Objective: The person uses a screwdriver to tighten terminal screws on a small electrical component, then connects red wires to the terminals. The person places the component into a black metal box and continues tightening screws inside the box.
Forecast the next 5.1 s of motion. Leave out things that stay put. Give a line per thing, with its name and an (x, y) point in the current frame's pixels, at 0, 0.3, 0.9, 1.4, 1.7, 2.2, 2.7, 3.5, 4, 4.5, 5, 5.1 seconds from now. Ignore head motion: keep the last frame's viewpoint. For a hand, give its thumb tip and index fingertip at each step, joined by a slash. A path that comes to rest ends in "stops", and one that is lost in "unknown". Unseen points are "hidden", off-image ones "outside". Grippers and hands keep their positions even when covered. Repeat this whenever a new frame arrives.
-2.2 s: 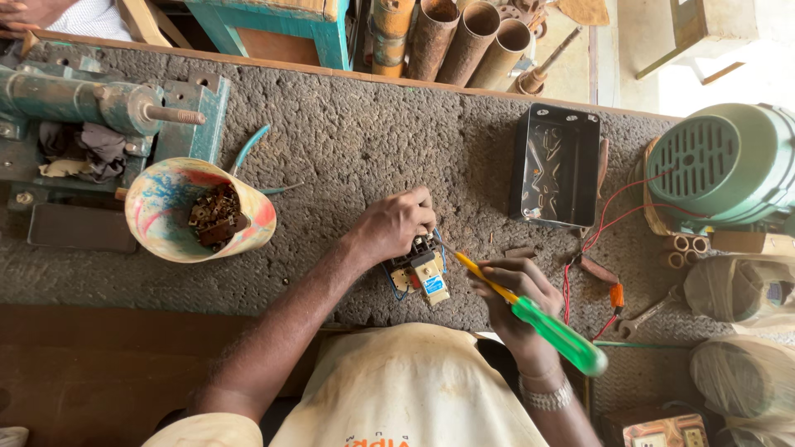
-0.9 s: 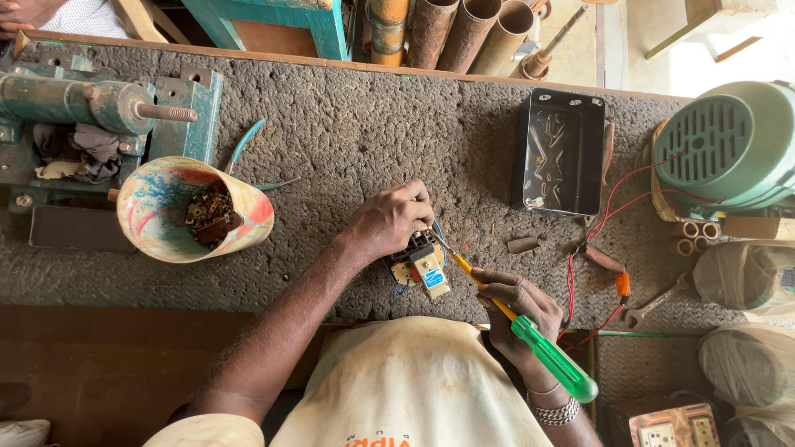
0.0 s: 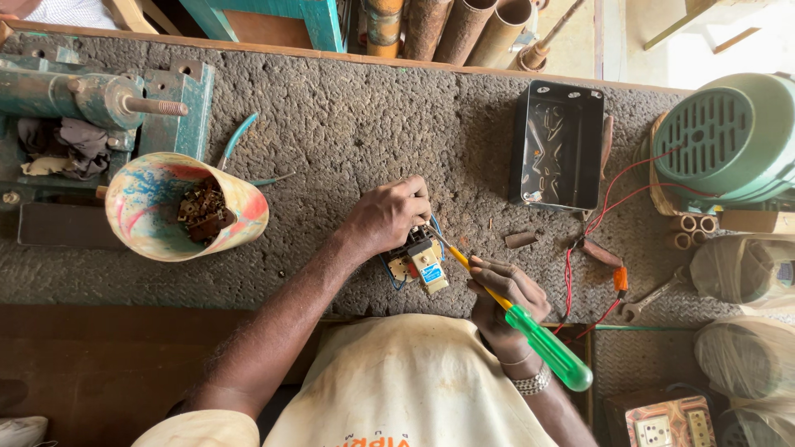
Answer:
green and yellow screwdriver: (514, 314) (511, 319) (505, 328) (565, 329) (543, 317) (502, 329) (502, 330) (502, 330) (500, 320) (486, 334) stops
left hand: (425, 217)/(418, 220) (425, 217)/(419, 219) (423, 224)/(421, 220) (391, 229)/(390, 205) (407, 229)/(411, 208) (410, 226)/(419, 222) stops
right hand: (476, 270)/(477, 272) (463, 278)/(471, 278) (461, 282)/(459, 280) (497, 286)/(504, 285) (470, 282)/(485, 277) (440, 297)/(462, 280) (439, 297)/(461, 280) (438, 297)/(463, 280) (451, 282)/(455, 273) (460, 301)/(443, 288) stops

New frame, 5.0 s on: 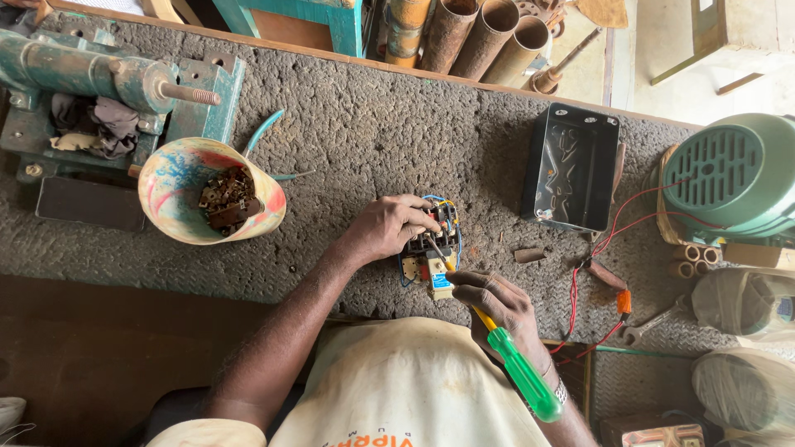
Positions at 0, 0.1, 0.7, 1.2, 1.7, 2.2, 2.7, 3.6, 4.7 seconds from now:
green and yellow screwdriver: (497, 337) (498, 337) (489, 332) (492, 342) (484, 344) (483, 342) (477, 343) (549, 259) (391, 219)
electrical contactor with blue label: (431, 245) (431, 245) (430, 244) (430, 245) (430, 243) (431, 244) (431, 244) (434, 254) (465, 229)
left hand: (425, 232)/(437, 229) (425, 232)/(438, 228) (425, 231)/(437, 227) (424, 234)/(437, 228) (424, 233)/(437, 228) (423, 234)/(438, 228) (424, 233)/(438, 228) (423, 226)/(420, 224) (456, 199)/(439, 166)
right hand: (476, 302)/(458, 294) (476, 304)/(459, 292) (469, 303)/(455, 290) (457, 306)/(446, 297) (456, 306)/(438, 294) (454, 312)/(437, 294) (451, 295)/(434, 290) (516, 261)/(517, 250) (479, 211)/(477, 201)

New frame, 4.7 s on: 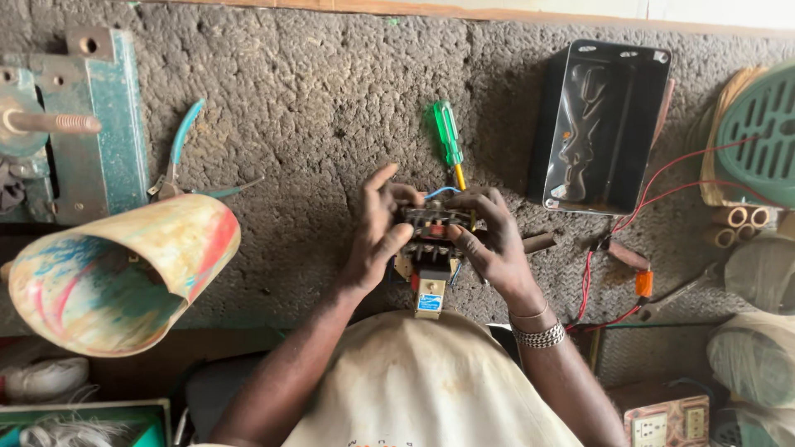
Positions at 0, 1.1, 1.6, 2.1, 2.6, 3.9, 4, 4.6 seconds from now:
electrical contactor with blue label: (431, 248) (426, 252) (420, 258) (419, 255) (448, 237) stops
red wires with orange plug: (588, 271) (588, 271) (588, 271) (588, 271) (588, 271) (588, 271) (619, 245) (609, 249)
left hand: (408, 230)/(393, 165) (413, 258)/(405, 222) (397, 277)/(389, 242) (397, 274)/(389, 238) (398, 325)/(393, 305) (416, 351)/(423, 336) (457, 389)/(468, 378) (527, 404)/(540, 386)
right hand: (447, 231)/(450, 208) (465, 235)/(472, 224) (455, 233)/(451, 216) (457, 236)/(454, 219) (488, 286)/(488, 278) (686, 295)/(695, 293) (730, 240)/(744, 236) (760, 213)/(757, 208)

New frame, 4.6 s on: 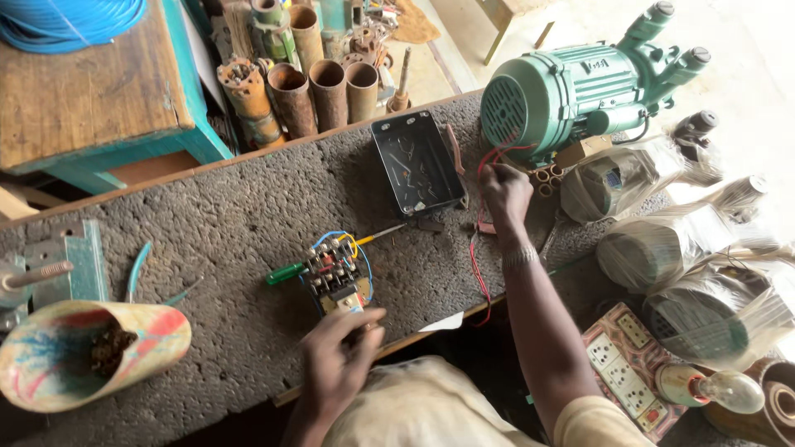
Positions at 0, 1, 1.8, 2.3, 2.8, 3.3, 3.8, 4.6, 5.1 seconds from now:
red wires with orange plug: (475, 248) (429, 300) (409, 319) (415, 334) (438, 333) (406, 370) (393, 374) (402, 331) (423, 320)
left hand: (375, 332)/(376, 315) (447, 310)/(450, 306) (444, 334)/(445, 327) (447, 345)/(449, 341) (436, 349)/(437, 347) (366, 366)/(365, 370) (331, 382)/(335, 381) (394, 343)/(396, 338) (435, 319)/(432, 327)
right hand: (486, 169)/(490, 168) (465, 321)/(460, 316) (631, 342)/(640, 335) (631, 347)/(630, 343) (534, 331)/(535, 318) (388, 346)/(385, 347) (364, 345)/(365, 340) (401, 339)/(408, 339) (437, 334)/(437, 327)

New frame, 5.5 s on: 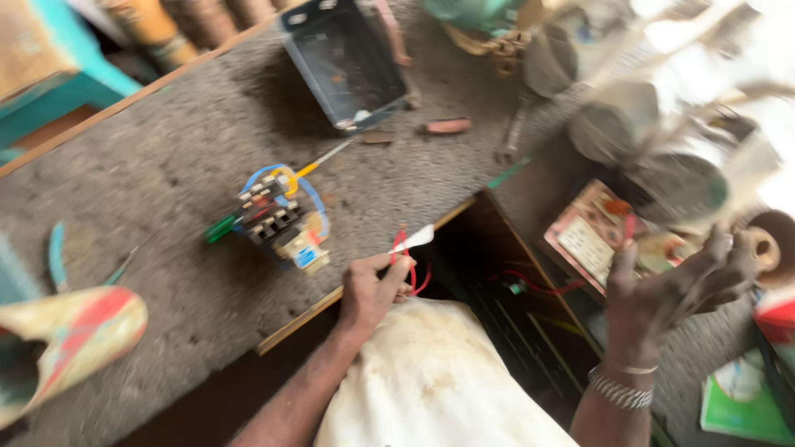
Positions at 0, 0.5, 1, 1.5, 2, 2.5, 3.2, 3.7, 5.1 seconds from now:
red wires with orange plug: (410, 267) (418, 278) (420, 277) (407, 281) (348, 310) stops
left hand: (407, 259)/(411, 267) (415, 267)/(418, 270) (418, 268)/(420, 272) (403, 270)/(409, 276) (306, 308)/(318, 309) (280, 308)/(277, 297) (285, 309)/(284, 297) stops
right hand: (624, 247)/(703, 232) (700, 273)/(747, 253) (710, 273)/(778, 262) (418, 294)/(419, 275) (361, 280)/(360, 280) (350, 252)/(347, 248) (352, 261)/(349, 255) stops

